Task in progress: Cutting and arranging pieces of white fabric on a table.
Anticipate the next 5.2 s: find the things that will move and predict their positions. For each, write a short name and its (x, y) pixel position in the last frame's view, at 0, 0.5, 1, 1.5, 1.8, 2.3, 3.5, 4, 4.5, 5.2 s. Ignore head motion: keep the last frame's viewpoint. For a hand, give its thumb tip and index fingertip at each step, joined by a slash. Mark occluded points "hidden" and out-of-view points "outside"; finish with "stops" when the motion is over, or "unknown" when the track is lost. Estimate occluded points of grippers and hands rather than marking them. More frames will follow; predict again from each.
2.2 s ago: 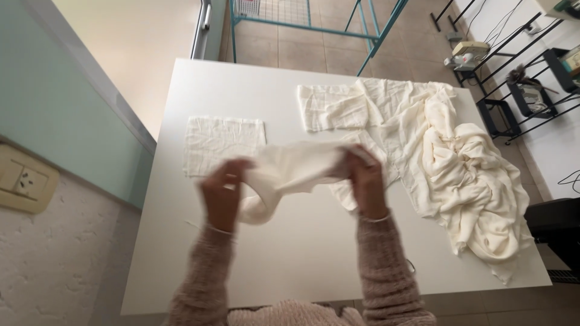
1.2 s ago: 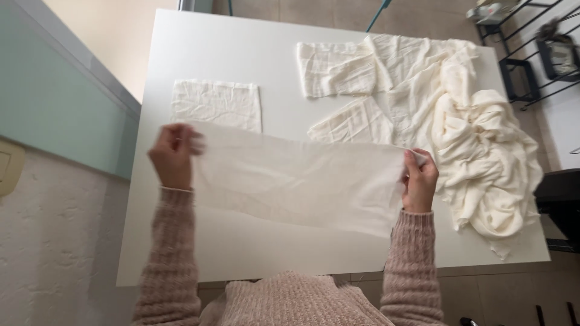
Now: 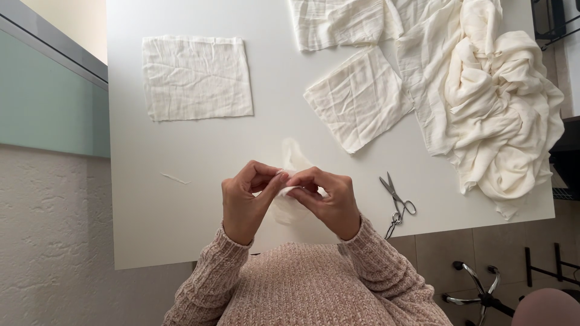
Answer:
white fabric piece: (290, 181) (294, 191) (295, 186) (291, 177) (285, 182) (290, 186) (299, 192) (299, 181) (300, 182) (253, 175)
left hand: (285, 176)/(278, 173) (282, 183)/(283, 181) (291, 197)/(283, 182) (280, 188)/(277, 182) (270, 181)/(268, 178) (272, 188)/(270, 184) (279, 185)/(284, 182) (283, 186)/(283, 178) (297, 195)/(293, 185) (155, 164)/(154, 162)
right hand: (289, 188)/(289, 185) (288, 191)/(295, 192) (288, 189)/(301, 186) (286, 184)/(292, 180) (276, 212)/(294, 173) (291, 193)/(296, 186) (295, 183)/(298, 184) (293, 186)/(293, 187) (292, 188)/(299, 186) (324, 178)/(329, 175)

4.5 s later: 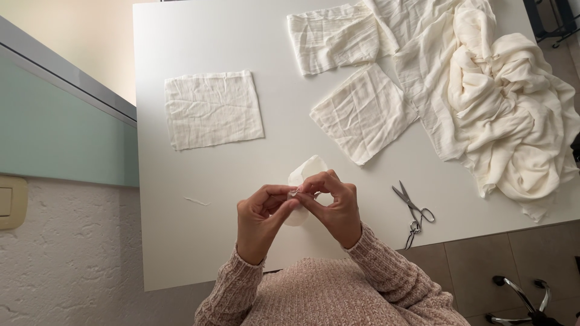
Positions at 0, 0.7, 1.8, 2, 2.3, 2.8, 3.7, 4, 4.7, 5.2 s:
white fabric piece: (301, 188) (257, 185) (288, 179) (295, 188) (292, 188) (298, 192) (292, 185) (294, 186) (292, 190) (290, 191)
left hand: (299, 201)/(295, 192) (169, 177)/(169, 176) (212, 167)/(217, 165) (239, 163)/(240, 162) (245, 161)/(241, 155) (273, 225)/(268, 227) (277, 208)/(269, 209) (263, 214)/(254, 213) (252, 225)/(254, 209) (252, 217)/(255, 210)
right hand: (294, 195)/(300, 192) (326, 185)/(331, 181) (356, 170)/(359, 160) (347, 153)/(348, 143) (324, 155)/(332, 142) (383, 161)/(365, 176) (281, 259)/(269, 241) (284, 243)/(284, 226) (288, 244)/(294, 236) (287, 245)/(296, 239)

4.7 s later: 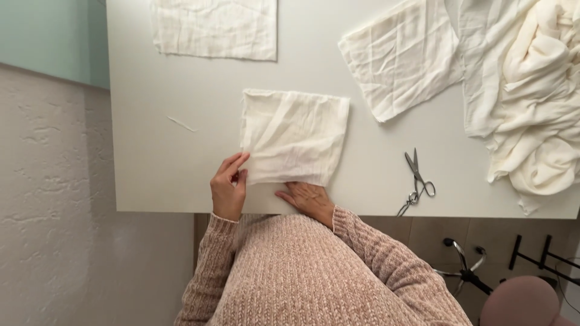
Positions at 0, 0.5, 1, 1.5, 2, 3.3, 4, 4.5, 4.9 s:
left hand: (243, 170)/(248, 153) (242, 158)/(247, 151) (276, 141)/(271, 117) (280, 141)/(272, 116) (284, 132)/(277, 106) (247, 125)/(240, 126) (240, 123)/(238, 126) (249, 120)/(250, 118) (288, 125)/(286, 99)
right hand: (277, 192)/(284, 184) (275, 193)/(285, 187) (286, 186)/(311, 171) (317, 207)/(313, 200) (294, 133)/(315, 103) (301, 130)/(319, 105) stops

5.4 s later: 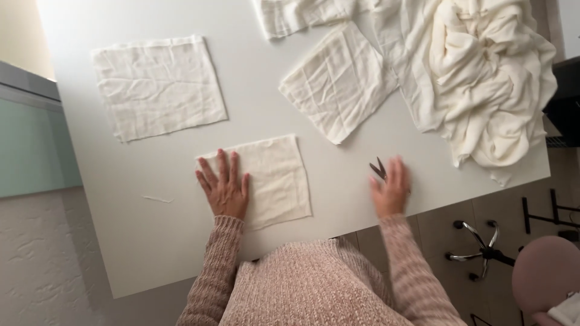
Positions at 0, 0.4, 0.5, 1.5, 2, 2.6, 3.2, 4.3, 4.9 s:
white fabric piece: (259, 183) (266, 190) (268, 192) (291, 208) (293, 208) (294, 212) (296, 218) (298, 225) (299, 227)
metal scissors: (383, 175) (404, 188) (406, 188) (342, 267) (342, 260) (342, 261) (341, 261) (338, 259) (336, 257)
left hand: (247, 172)/(235, 151) (301, 193)/(302, 171) (313, 198)/(315, 177) (331, 220)/(332, 201) (331, 220)/(330, 200) (331, 224)/(329, 203) (332, 234)/(330, 212) (330, 249)/(331, 227) (329, 254)/(333, 233)
right hand: (371, 176)/(388, 158) (399, 193)/(406, 188) (399, 193)/(406, 188) (334, 282)/(319, 275) (332, 267)/(316, 264) stops

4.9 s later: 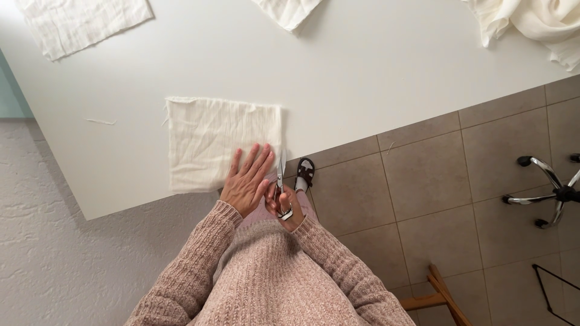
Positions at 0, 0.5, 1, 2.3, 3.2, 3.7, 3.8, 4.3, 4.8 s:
white fabric piece: (223, 145) (224, 146) (222, 150) (216, 151) (198, 121) (203, 110) (203, 108) (198, 84) outside
metal scissors: (280, 183) (282, 179) (282, 178) (282, 170) (351, 101) (334, 98) stops
left hand: (269, 178)/(274, 153) (265, 182)/(274, 158) (270, 152)/(281, 132) (262, 164)/(276, 147) (237, 77)/(215, 51) (176, 106)/(160, 100) (169, 98)/(160, 94) (222, 126)/(237, 126) outside
right hand: (283, 194)/(272, 197) (281, 192)/(274, 196) (283, 189)/(269, 191) (284, 182)/(272, 185) (351, 124)/(350, 90) (249, 117)/(265, 103) (253, 117)/(265, 107) (220, 44)/(221, 39) outside

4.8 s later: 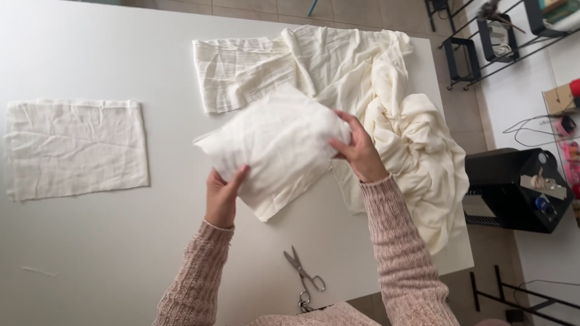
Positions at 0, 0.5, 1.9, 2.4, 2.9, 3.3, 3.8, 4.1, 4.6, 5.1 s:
white fabric piece: (272, 145) (275, 159) (263, 161) stops
white fabric piece: (77, 148) (77, 148) (179, 234) (180, 241) (179, 252) (198, 258) (195, 264) (194, 288) (191, 293) (185, 276)
left hand: (247, 170)/(237, 158) (262, 185)/(251, 179) (138, 208)/(122, 199) (126, 233)/(121, 228) (148, 257)/(133, 240) (163, 262)/(161, 254) (59, 227)/(62, 221) (173, 276)/(176, 264) (158, 281)/(161, 270) (144, 294)/(156, 284)
right hand: (328, 137)/(336, 108) (307, 159)/(311, 136) (175, 252)/(170, 226) (123, 239)/(137, 225) (141, 256)/(151, 250) (190, 280)/(207, 279) (276, 313)/(280, 307) (168, 300)/(168, 281) (146, 314)/(146, 309) (135, 309)/(134, 311)

